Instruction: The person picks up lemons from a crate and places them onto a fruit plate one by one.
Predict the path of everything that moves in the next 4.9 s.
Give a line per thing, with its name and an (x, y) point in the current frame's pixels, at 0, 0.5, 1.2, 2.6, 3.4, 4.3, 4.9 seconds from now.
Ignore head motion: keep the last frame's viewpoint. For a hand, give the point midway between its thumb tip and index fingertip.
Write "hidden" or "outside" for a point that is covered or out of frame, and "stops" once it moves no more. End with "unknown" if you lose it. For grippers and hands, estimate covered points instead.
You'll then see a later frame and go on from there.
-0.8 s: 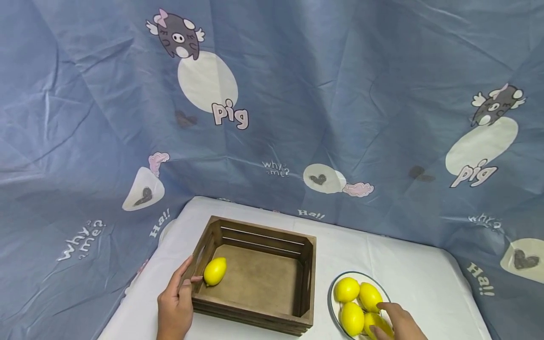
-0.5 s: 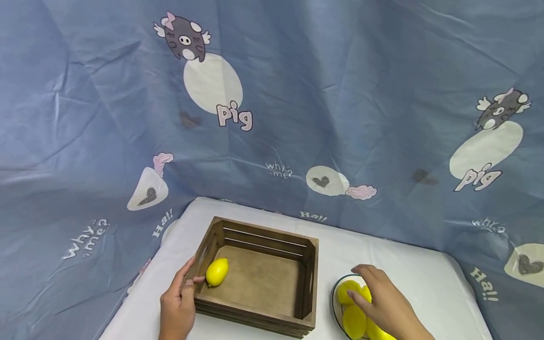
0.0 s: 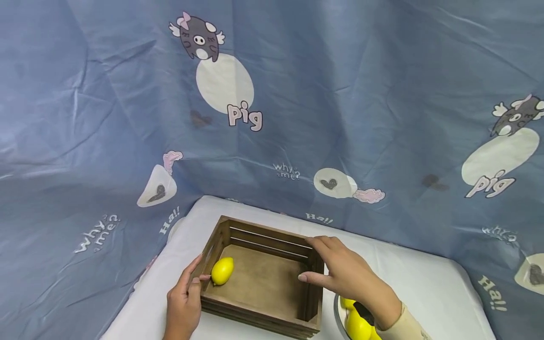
yellow lemon: (222, 271) (222, 271) (222, 271) (223, 274) (222, 273) (222, 257) (237, 248)
right hand: (297, 256) (259, 257) (235, 262) (223, 277) (218, 276) (216, 259) (230, 250)

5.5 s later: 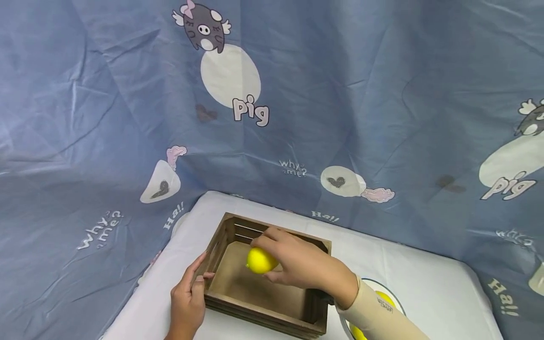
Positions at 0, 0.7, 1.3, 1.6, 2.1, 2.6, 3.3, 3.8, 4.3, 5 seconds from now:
yellow lemon: (263, 260) (326, 279) (366, 288) (383, 300) (402, 312) (418, 319) (410, 321) (404, 322) (402, 324) hidden
right hand: (253, 262) (314, 278) (352, 290) (368, 299) (388, 309) (407, 318) (404, 318) (398, 318) (396, 319) unknown

